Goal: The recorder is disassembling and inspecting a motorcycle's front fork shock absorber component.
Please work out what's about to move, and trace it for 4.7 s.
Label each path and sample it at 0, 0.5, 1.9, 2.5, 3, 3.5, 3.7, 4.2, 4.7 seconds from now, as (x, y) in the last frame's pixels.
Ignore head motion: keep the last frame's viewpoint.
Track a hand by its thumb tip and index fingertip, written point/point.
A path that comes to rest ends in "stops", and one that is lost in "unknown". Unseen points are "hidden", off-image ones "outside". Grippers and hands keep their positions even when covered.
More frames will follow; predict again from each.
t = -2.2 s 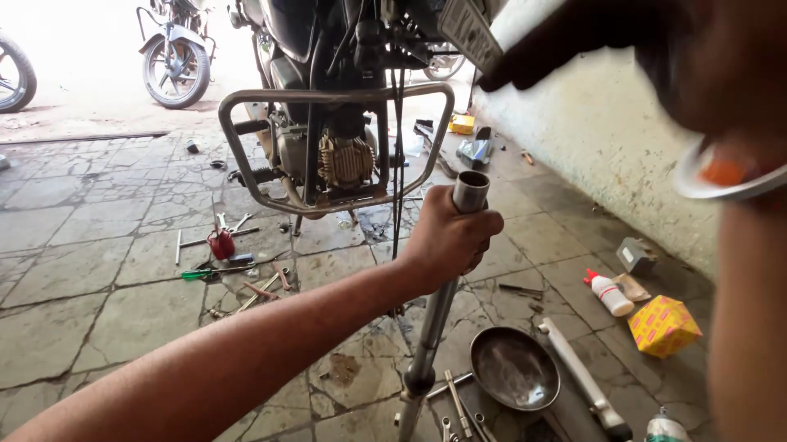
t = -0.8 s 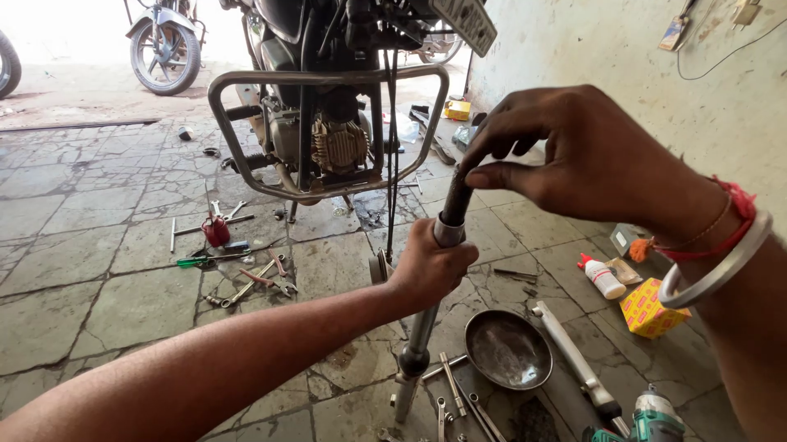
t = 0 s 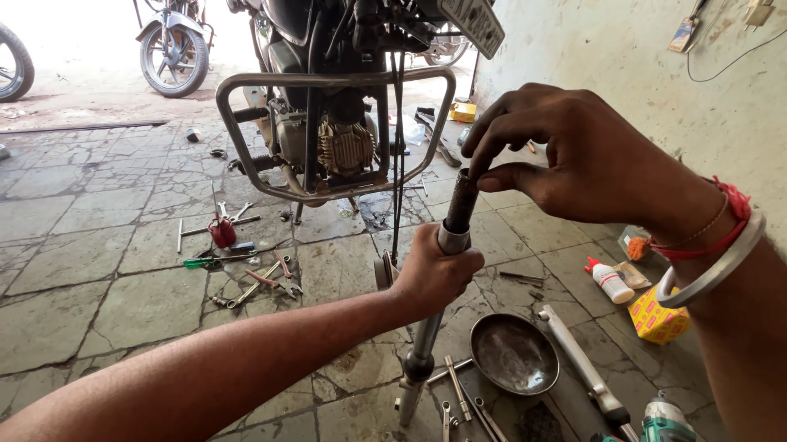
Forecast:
short dark metal spacer tube: (461, 203) (457, 201) (523, 142) (520, 153) (534, 160) (492, 190) (489, 195) (490, 196) (493, 200)
left hand: (478, 259)/(459, 272) (476, 258)/(456, 271) (474, 252)/(453, 259) (470, 252)/(451, 261) (466, 252)/(445, 267) (470, 254)/(452, 263) (470, 252)/(453, 264) (468, 254)/(453, 263) (461, 263)/(455, 269)
right hand: (488, 189)/(474, 167) (503, 166)/(471, 153) (524, 150)/(518, 136) (527, 155)/(512, 134) (574, 133)/(582, 122) (486, 217)/(535, 224) (480, 220)/(541, 242) (478, 229)/(546, 246) (479, 216)/(519, 203)

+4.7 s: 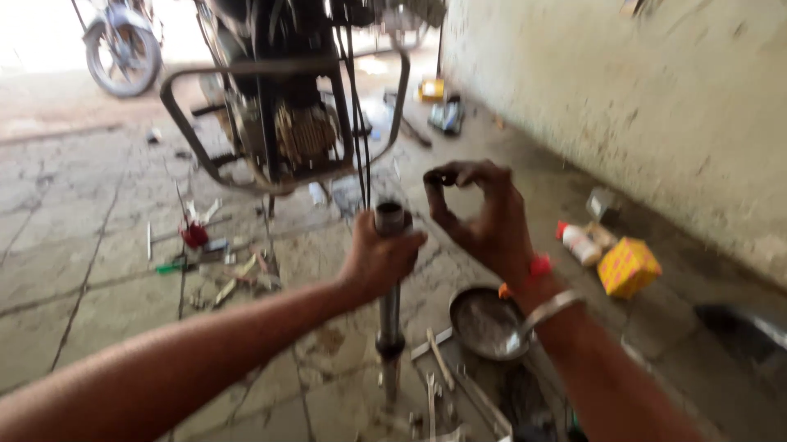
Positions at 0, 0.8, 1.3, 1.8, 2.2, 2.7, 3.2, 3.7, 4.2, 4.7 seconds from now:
silver front fork leg: (390, 309) (395, 285) (394, 289) (392, 309) (393, 315) (393, 321) (392, 319) (384, 292) (378, 280) (378, 285)
small dark washer: hidden hidden hidden hidden hidden hidden (423, 191) (429, 259) hidden hidden
left hand: (418, 245)/(412, 252) (426, 219)/(408, 235) (430, 220)/(409, 236) (438, 241)/(419, 256) (441, 239)/(423, 257) (450, 245)/(439, 246) (440, 246)/(422, 259) (415, 216)/(401, 231) (409, 210)/(391, 225) (410, 218)/(402, 232)
right hand: (429, 196)/(463, 180) (388, 345)/(398, 315) (402, 327)/(402, 307) (459, 182)/(435, 176) (405, 220)/(407, 236) (408, 203)/(425, 241) (455, 184)/(440, 202) (431, 275)/(429, 264) (424, 358)/(422, 351) (424, 271)/(425, 263)

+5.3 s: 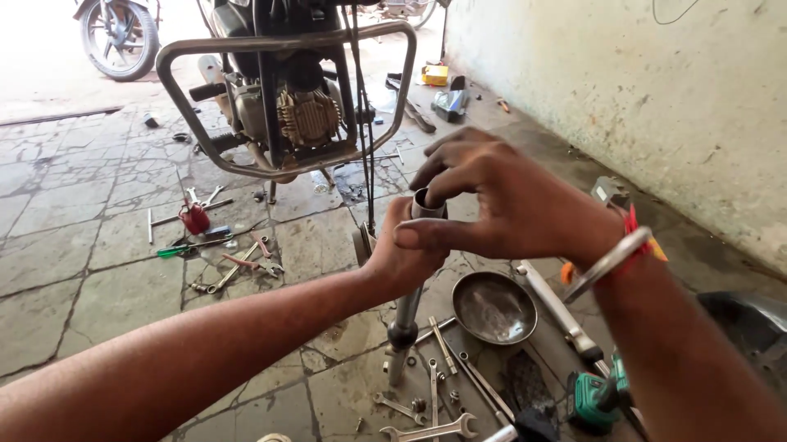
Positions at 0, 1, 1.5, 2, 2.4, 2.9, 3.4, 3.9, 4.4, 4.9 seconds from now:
silver front fork leg: (408, 303) (410, 302) (415, 275) (419, 261) (420, 259) (419, 254) stops
long coil spring: hidden (441, 194) (522, 175) (572, 164) (531, 251) (521, 257) (529, 291) (532, 305) (534, 310) (534, 311)
left hand: (448, 231)/(440, 231) (462, 234)/(445, 242) (461, 198)/(443, 212) (461, 191)/(444, 201) (454, 182)/(447, 189) (452, 173)/(430, 191) (440, 170)/(417, 186) (450, 175)/(423, 193) (450, 179)/(425, 195) (444, 178)/(421, 195)
right hand: (415, 246)/(433, 225) (463, 264)/(446, 212) unknown

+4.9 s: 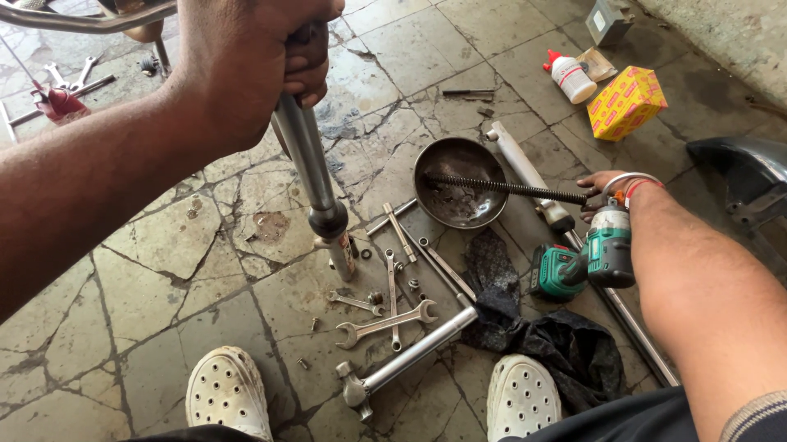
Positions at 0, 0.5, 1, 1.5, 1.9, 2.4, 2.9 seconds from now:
left hand: (335, 5)/(293, 47) (334, 3)/(291, 44) outside/(294, 42) outside/(275, 45) outside/(278, 37) outside/(275, 37) outside/(271, 43)

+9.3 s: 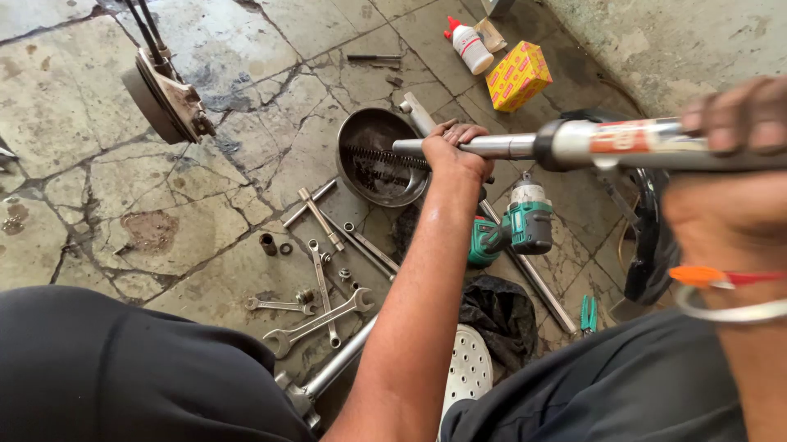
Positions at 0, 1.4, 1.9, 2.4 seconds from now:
silver front fork leg: (578, 144) (605, 145) (611, 146) (581, 147)

